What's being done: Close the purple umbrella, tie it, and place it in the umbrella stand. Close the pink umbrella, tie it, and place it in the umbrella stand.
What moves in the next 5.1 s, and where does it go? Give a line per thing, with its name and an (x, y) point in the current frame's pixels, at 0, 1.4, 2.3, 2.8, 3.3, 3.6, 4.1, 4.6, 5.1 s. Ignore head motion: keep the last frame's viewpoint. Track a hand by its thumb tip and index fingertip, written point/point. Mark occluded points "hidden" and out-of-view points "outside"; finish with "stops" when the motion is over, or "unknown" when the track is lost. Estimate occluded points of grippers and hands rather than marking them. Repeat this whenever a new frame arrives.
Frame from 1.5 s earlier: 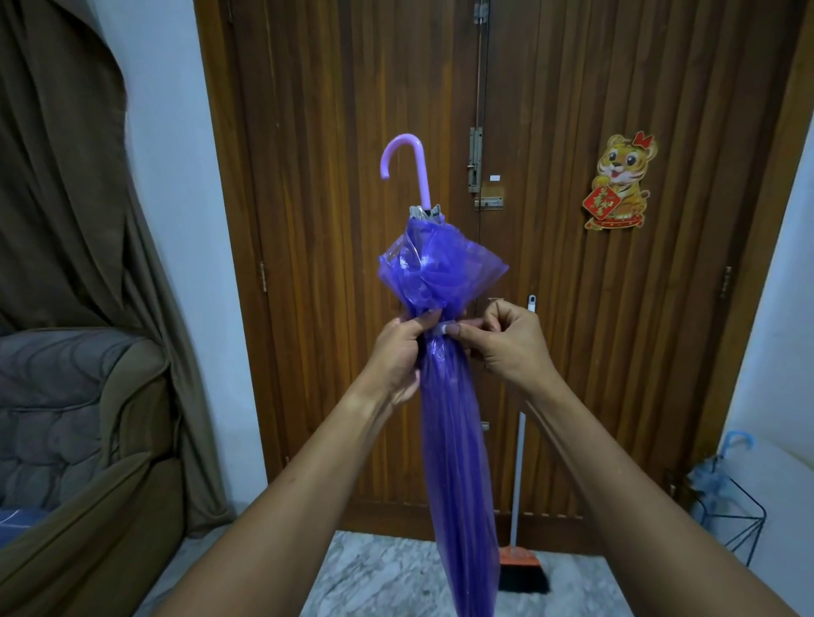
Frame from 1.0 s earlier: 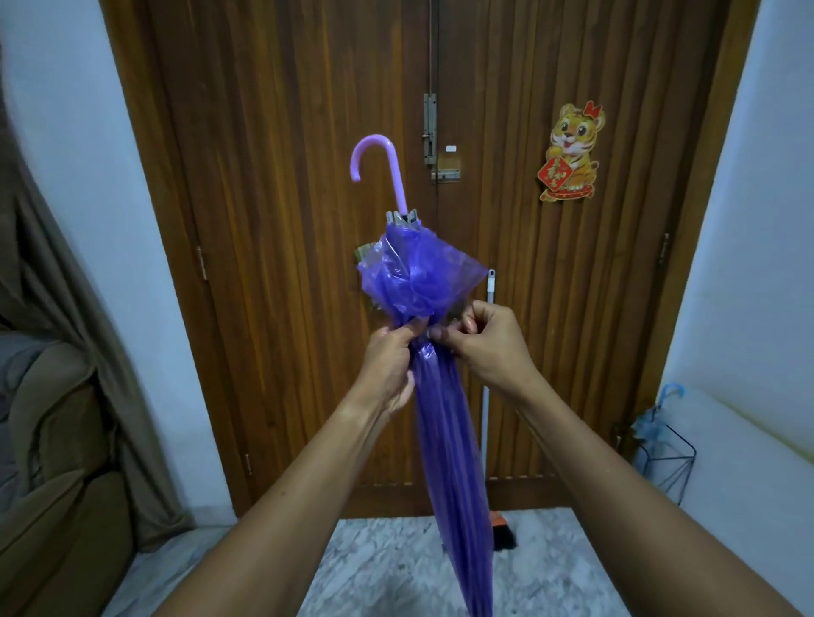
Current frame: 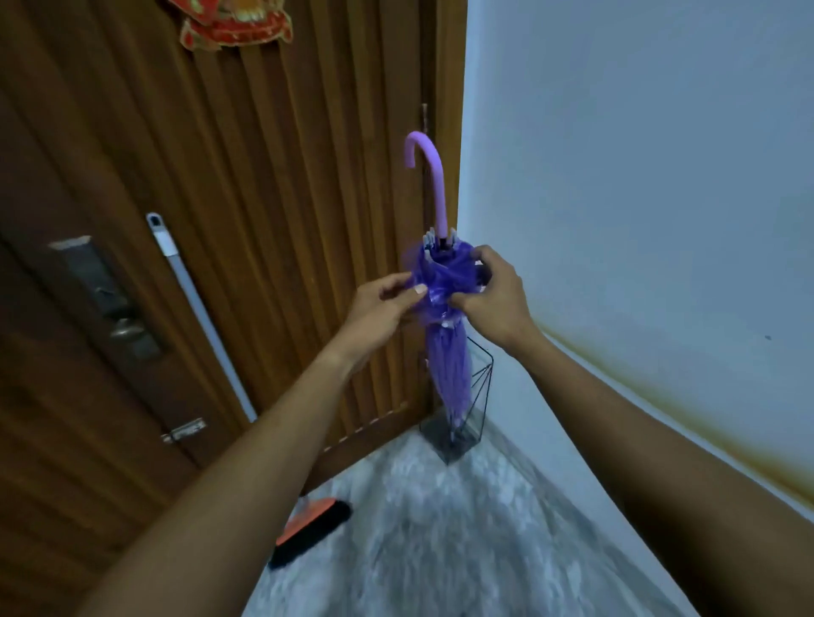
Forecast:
purple umbrella: (445, 318) (438, 360) hidden hidden hidden hidden hidden hidden hidden
left hand: (423, 290)/(425, 281) (424, 339)/(426, 338) outside unknown
right hand: (446, 302)/(454, 265) (433, 347)/(444, 341) outside unknown

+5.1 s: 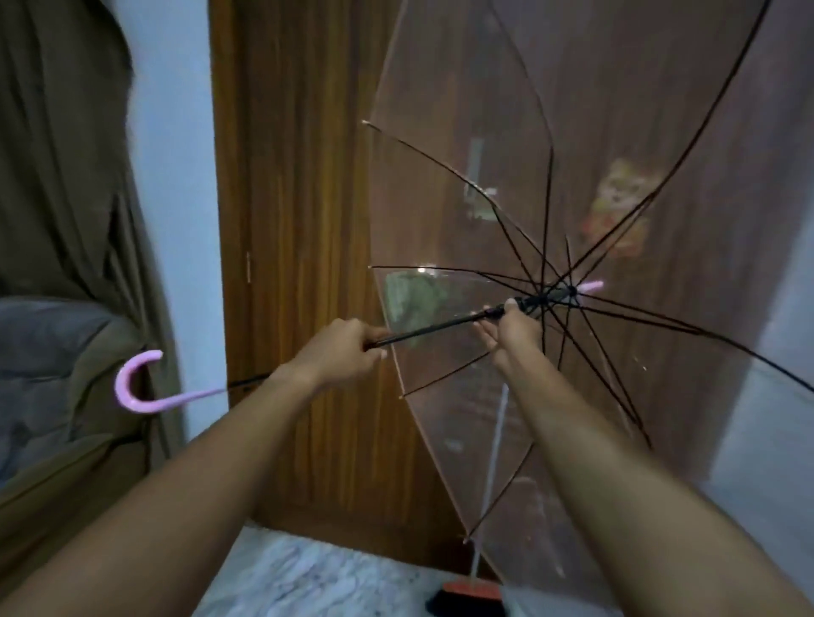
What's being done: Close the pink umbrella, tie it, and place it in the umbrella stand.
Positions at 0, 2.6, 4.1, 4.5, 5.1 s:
pink translucent umbrella: (515, 308) (553, 304) (420, 291) (474, 265) (428, 292)
left hand: (389, 347)/(392, 331) (437, 361)/(428, 368) (428, 318)/(424, 306) (459, 312)/(478, 308) (437, 347)/(448, 332)
right hand: (505, 303)/(492, 310) (484, 390)/(469, 395) (483, 329)/(479, 335) (467, 263)/(458, 268) (478, 341)/(456, 301)

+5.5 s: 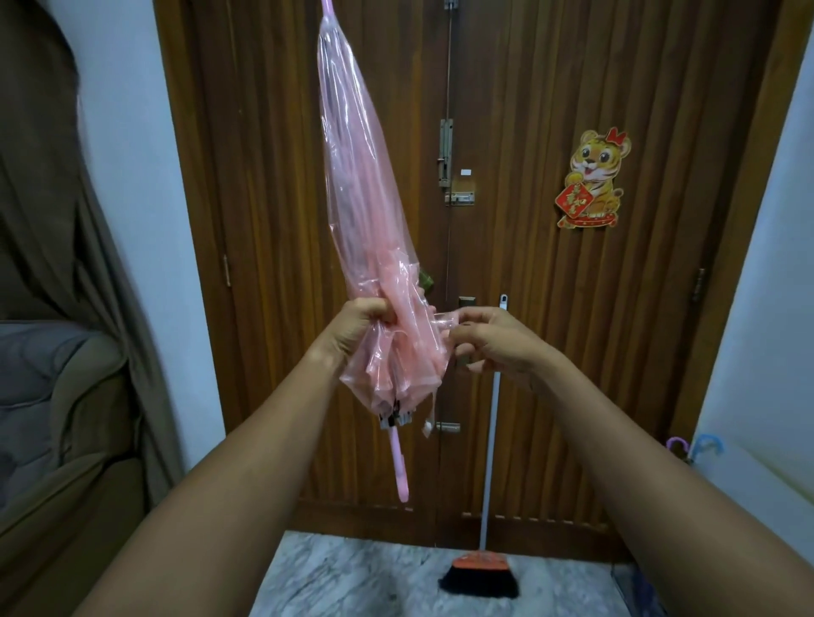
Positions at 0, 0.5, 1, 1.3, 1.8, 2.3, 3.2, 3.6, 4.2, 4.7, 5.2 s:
pink translucent umbrella: (384, 274) (373, 250) (360, 246) (387, 245) (381, 242) (403, 251) (408, 244) (407, 250) (416, 256) (415, 248) (422, 258)
left hand: (405, 316)/(414, 305) (394, 304)/(404, 293) (378, 295)/(379, 286) (402, 291)/(404, 288) (410, 268)/(406, 271) (405, 270)/(422, 276) (449, 276)/(404, 243) (432, 298)/(447, 292) (438, 293)/(458, 282) (428, 299)/(437, 286) (447, 275)/(408, 260)
right hand: (441, 340)/(437, 332) (419, 341)/(411, 323) (456, 328)/(445, 312) (433, 301)/(431, 286) (439, 317)/(435, 319) (462, 280)/(456, 279) (493, 282)/(486, 287) (489, 289)/(494, 293) (468, 300)/(448, 284) (474, 303)/(471, 309) (465, 279)/(465, 288)

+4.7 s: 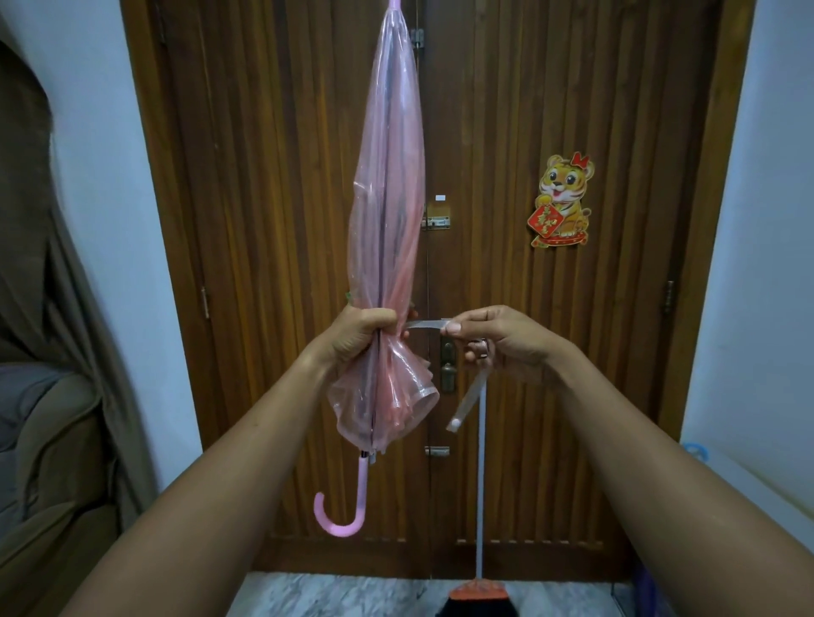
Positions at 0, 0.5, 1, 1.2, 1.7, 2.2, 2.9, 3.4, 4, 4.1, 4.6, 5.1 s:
pink translucent umbrella: (384, 280) (392, 289) (452, 298) (458, 299) (429, 298) (407, 288) (409, 317) (409, 301) (420, 314) (421, 321) (414, 321) (402, 307)
left hand: (400, 329)/(410, 315) (418, 305)/(380, 290) (428, 316)/(432, 318) (425, 303)/(449, 307) (390, 313)/(420, 325) (382, 320)/(389, 299) (420, 352)/(427, 320) (424, 331)/(403, 289) (440, 321)/(438, 321) (441, 322)/(451, 330) (427, 329)/(430, 323) (415, 330)/(411, 317)
right hand: (445, 332)/(442, 338) (433, 310)/(434, 318) (400, 271)/(398, 274) (377, 271)/(378, 271) (479, 300)/(468, 300) (409, 336)/(400, 341) (430, 314)/(422, 322) (426, 310)/(416, 314) (440, 310)/(433, 310) (441, 312)/(435, 312) (431, 318)/(424, 322) (415, 327)/(403, 324)

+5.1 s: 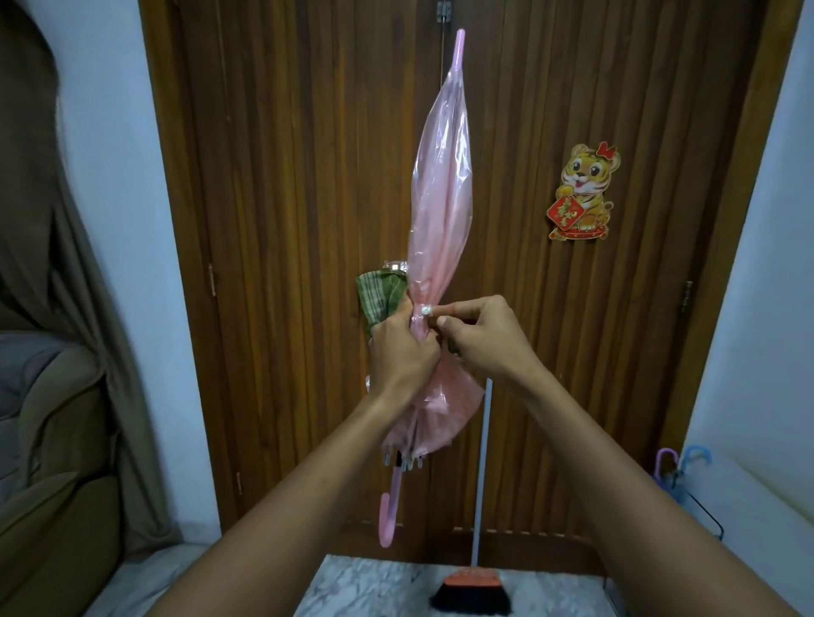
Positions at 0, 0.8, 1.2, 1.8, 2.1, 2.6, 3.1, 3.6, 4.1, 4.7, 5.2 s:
pink translucent umbrella: (426, 295) (452, 293) (454, 294) (434, 289) (421, 291) (490, 388) (655, 399) (712, 385) (692, 420) (682, 510) (680, 508)
left hand: (439, 320)/(434, 306) (448, 329)/(456, 309) (443, 340)/(454, 319) (413, 317)/(414, 295) (411, 319)/(416, 306) (494, 384)/(495, 355) (637, 413)/(650, 413) (703, 393)/(706, 391) (684, 423)/(689, 423) (675, 506)/(680, 510) (677, 496)/(686, 509)
right hand: (440, 317)/(427, 313) (446, 320)/(462, 323) (439, 327)/(453, 316) (421, 321)/(436, 305) (412, 324)/(426, 315) (492, 388)/(497, 358) (677, 424)/(667, 426) (716, 404)/(715, 403) (692, 430)/(692, 431) (675, 513)/(681, 523) (684, 514)/(680, 513)

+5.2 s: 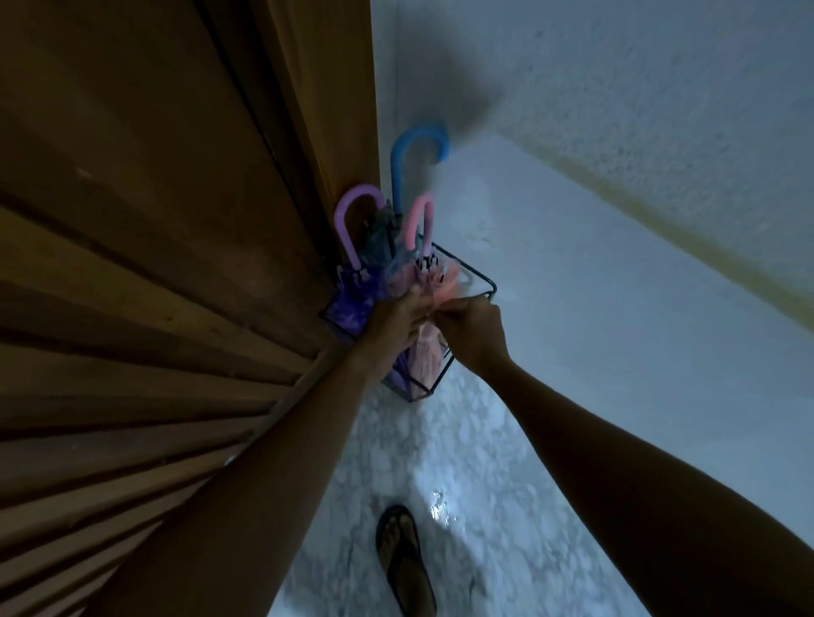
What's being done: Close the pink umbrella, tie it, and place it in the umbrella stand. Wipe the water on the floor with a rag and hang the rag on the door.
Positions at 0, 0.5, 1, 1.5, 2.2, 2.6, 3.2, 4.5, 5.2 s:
pink translucent umbrella: (427, 305) (440, 287) (435, 284) (435, 288) (433, 281) (418, 294) (389, 285) stops
left hand: (416, 293)/(438, 302) (417, 276)/(434, 286) (425, 251)/(436, 247) (427, 258)/(432, 274) (432, 230)/(443, 236) (398, 253)/(414, 246) (336, 414)/(341, 370) unknown
right hand: (439, 315)/(431, 317) (453, 310)/(453, 318) (440, 280)/(459, 239) (451, 275)/(441, 266) (447, 255)/(448, 240) (424, 275)/(425, 251) (436, 387)/(427, 339) unknown

